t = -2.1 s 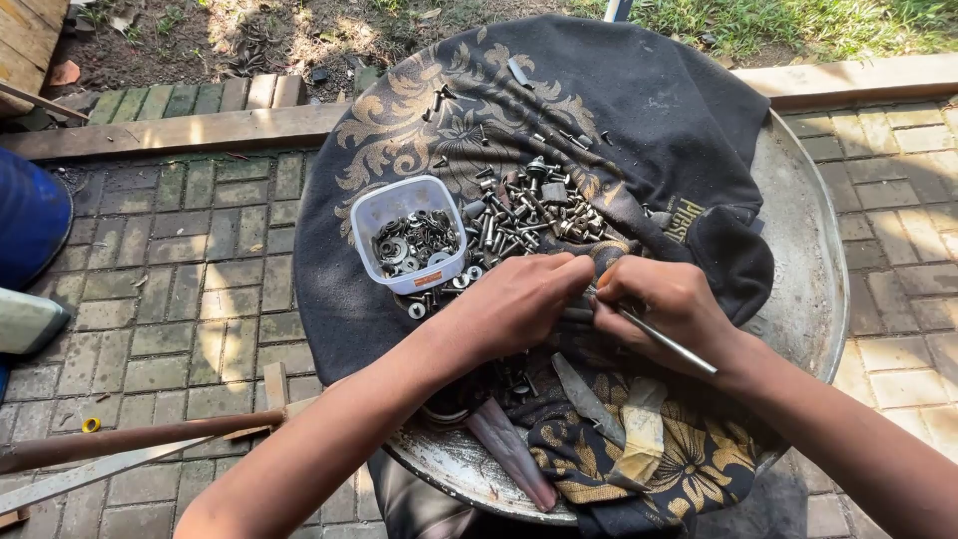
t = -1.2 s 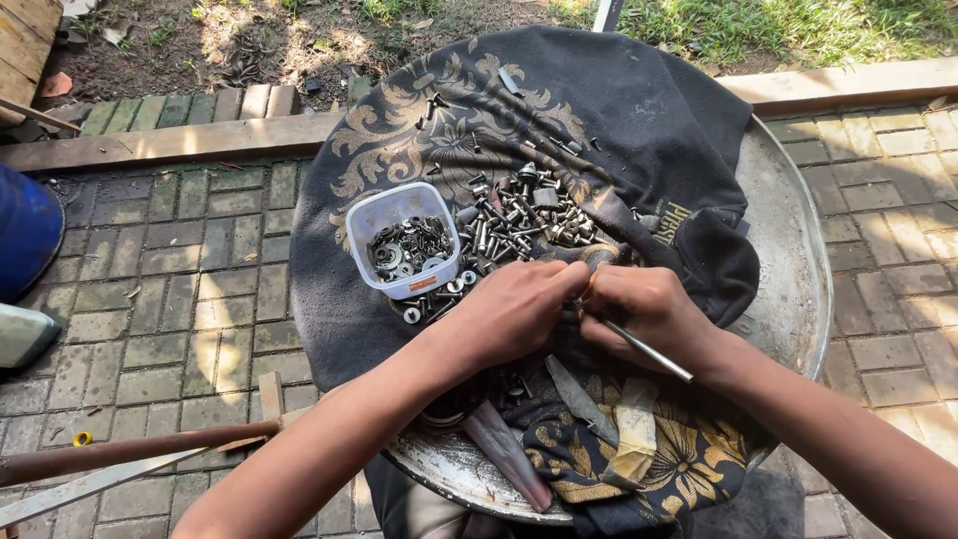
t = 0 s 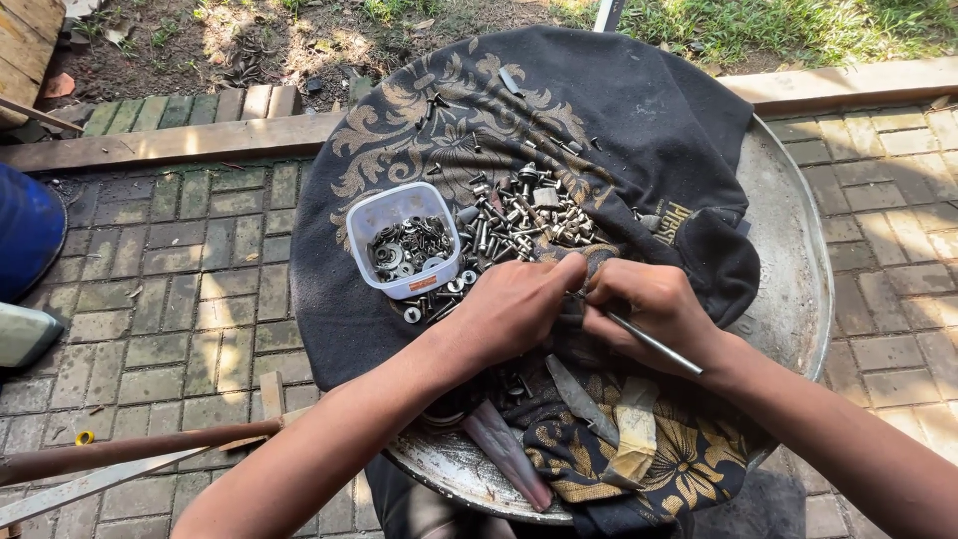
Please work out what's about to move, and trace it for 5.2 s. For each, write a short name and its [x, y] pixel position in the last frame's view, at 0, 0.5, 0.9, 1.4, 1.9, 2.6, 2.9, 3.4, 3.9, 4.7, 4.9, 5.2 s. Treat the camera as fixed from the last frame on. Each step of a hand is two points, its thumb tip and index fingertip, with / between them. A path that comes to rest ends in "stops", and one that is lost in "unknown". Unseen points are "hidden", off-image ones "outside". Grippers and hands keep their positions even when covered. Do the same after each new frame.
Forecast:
slim metal hand tool: [639, 334] [635, 337] [632, 335] [642, 329] [636, 332] [633, 335] [631, 338] [633, 334] [635, 338] [635, 330] [613, 353] [613, 353]
small metal bolt: hidden hidden [569, 290] [573, 289] [570, 288] [571, 290] [571, 287] [572, 289] [570, 277] [566, 258] [577, 251] [595, 240]
left hand: [553, 288]/[573, 282] [551, 284]/[571, 280] [552, 288]/[573, 279] [552, 293]/[573, 280] [553, 292]/[572, 276] [554, 292]/[569, 277] [554, 288]/[571, 275] [552, 287]/[573, 278] [555, 285]/[576, 279] [556, 257]/[573, 243] [547, 266]/[572, 233] [558, 259]/[577, 253]
right hand: [576, 305]/[599, 313] [573, 320]/[601, 324] [570, 318]/[597, 320] [578, 302]/[598, 309] [575, 308]/[591, 312] [570, 314]/[596, 319] [569, 315]/[597, 319] [570, 309]/[595, 315] [569, 308]/[594, 311] [581, 295]/[584, 273] [630, 264]/[638, 240] [685, 268]/[727, 244]

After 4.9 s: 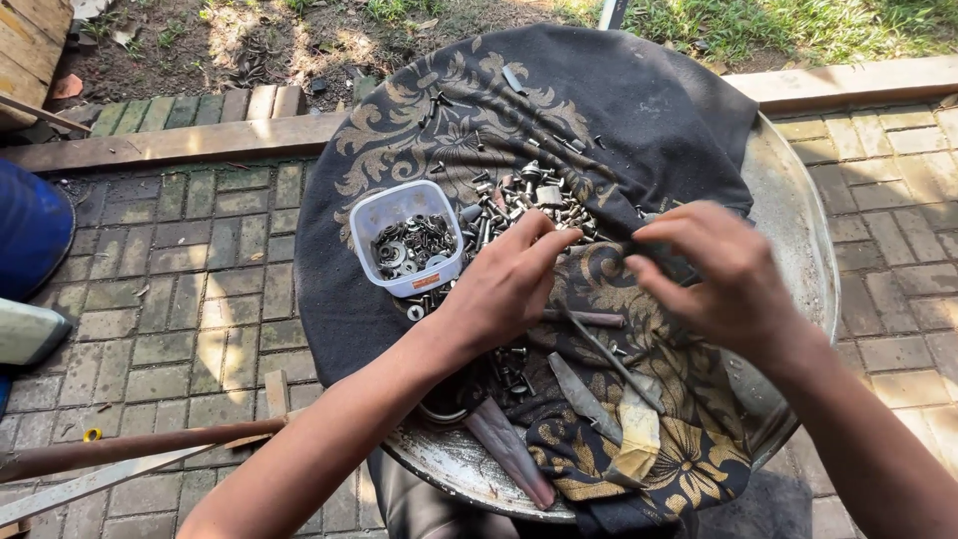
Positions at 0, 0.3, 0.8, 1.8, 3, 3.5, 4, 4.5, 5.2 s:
black cloth with gold pattern: [602, 187] [604, 191] [620, 168] [606, 186] [612, 186] [610, 189] [610, 187] stops
small metal bolt: [579, 249] [596, 238] [628, 218] hidden [592, 229] hidden hidden hidden hidden
left hand: [549, 264]/[573, 230] [560, 257]/[579, 250] [613, 217]/[643, 207] [606, 246]/[611, 246] [584, 231]/[596, 211] [604, 249]/[609, 245] [607, 263]/[628, 235] [626, 278]/[654, 223] [599, 272]/[646, 223]
right hand: [632, 261]/[640, 237] [687, 266]/[730, 241] [638, 217]/[639, 221] [634, 262]/[613, 235] [666, 231]/[645, 255] [611, 255]/[607, 256] [614, 242]/[614, 261] [652, 222]/[636, 248] [653, 220]/[648, 276]

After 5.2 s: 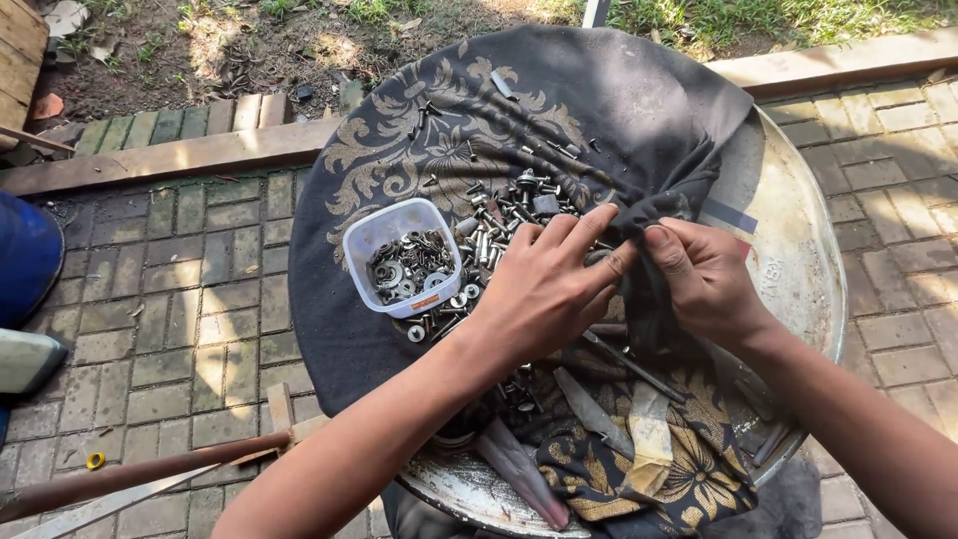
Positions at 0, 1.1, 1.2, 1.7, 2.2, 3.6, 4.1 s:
left hand: [601, 283]/[648, 233] [625, 283]/[617, 272] [621, 276]/[616, 268] [601, 259]/[615, 250] [591, 264]/[599, 263] [571, 244]/[576, 243] [583, 251]/[582, 239]
right hand: [653, 227]/[651, 283] [636, 234]/[644, 288] [632, 236]/[650, 290] [612, 258]/[616, 280] [604, 272]/[629, 287] [598, 213]/[597, 249] [629, 239]/[638, 257]

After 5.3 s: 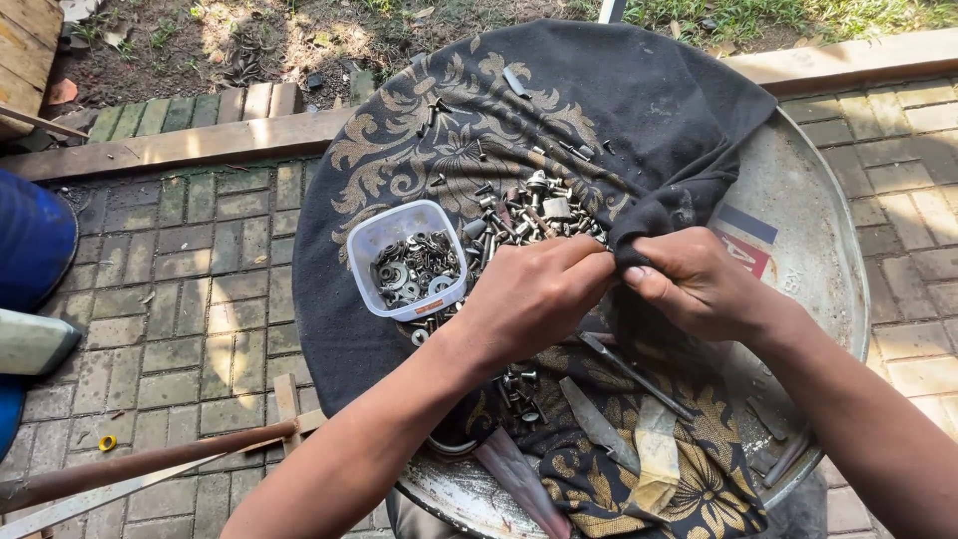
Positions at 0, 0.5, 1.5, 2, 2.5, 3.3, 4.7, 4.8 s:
left hand: [599, 265]/[600, 272] [617, 284]/[604, 278] [621, 284]/[602, 281] [627, 269]/[603, 283] [629, 282]/[610, 266] [622, 266]/[615, 293] [622, 275]/[610, 307] [619, 262]/[615, 300]
right hand: [632, 266]/[662, 293] [635, 257]/[662, 293] [637, 254]/[656, 304] [637, 253]/[655, 299] [643, 242]/[660, 292] [636, 256]/[649, 296] [622, 287]/[657, 300] [627, 278]/[658, 292]

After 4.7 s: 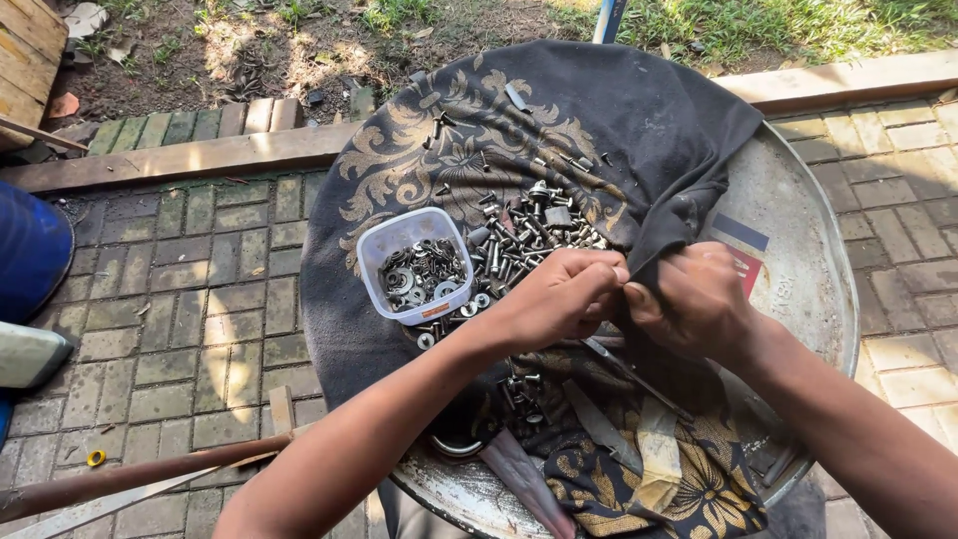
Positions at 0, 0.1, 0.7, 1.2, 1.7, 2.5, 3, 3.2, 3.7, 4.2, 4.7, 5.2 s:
left hand: [622, 277]/[612, 307] [620, 264]/[616, 301] [599, 248]/[611, 256] [603, 250]/[613, 256] [601, 265]/[594, 280] [608, 280]/[604, 266] [618, 277]/[597, 282] [612, 286]/[587, 289] [619, 288]/[593, 292] [616, 279]/[603, 287] [612, 291]/[599, 300] [619, 281]/[611, 283]
right hand: [622, 289]/[655, 303] [626, 281]/[656, 296] [624, 282]/[636, 302] [635, 260]/[631, 275] [623, 270]/[621, 275] [631, 273]/[622, 280] [630, 262]/[626, 289] [619, 271]/[624, 286] [627, 262]/[629, 294] [632, 264]/[626, 288] [623, 274]/[618, 303] [634, 265]/[633, 298]

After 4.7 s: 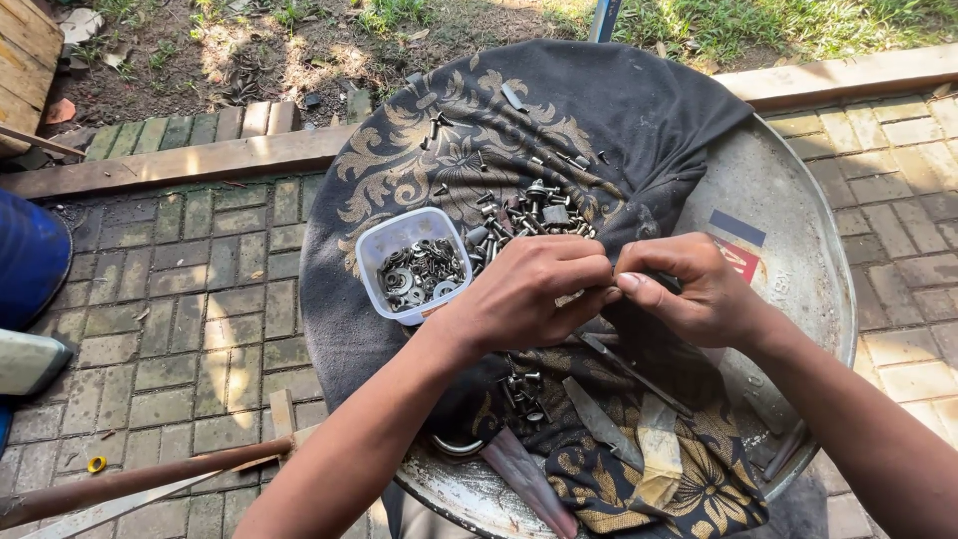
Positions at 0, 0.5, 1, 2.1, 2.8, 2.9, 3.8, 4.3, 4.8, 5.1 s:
small metal bolt: hidden hidden hidden [587, 254] [605, 255] [603, 254] hidden hidden [600, 242] [596, 236]
left hand: [611, 288]/[598, 296] [618, 277]/[610, 279] [618, 301]/[610, 288] [606, 265]/[607, 251] [604, 253]/[606, 246] [607, 253]/[610, 250] [604, 260]/[639, 260] [603, 268]/[639, 265] [601, 265]/[625, 240] [584, 243]/[605, 225]
right hand: [622, 271]/[617, 300] [632, 261]/[632, 295] [652, 220]/[655, 271] [626, 232]/[631, 279] [639, 235]/[619, 262] [632, 247]/[614, 262] [642, 247]/[634, 285] [637, 251]/[641, 292] [613, 273]/[633, 304] [632, 258]/[642, 286]

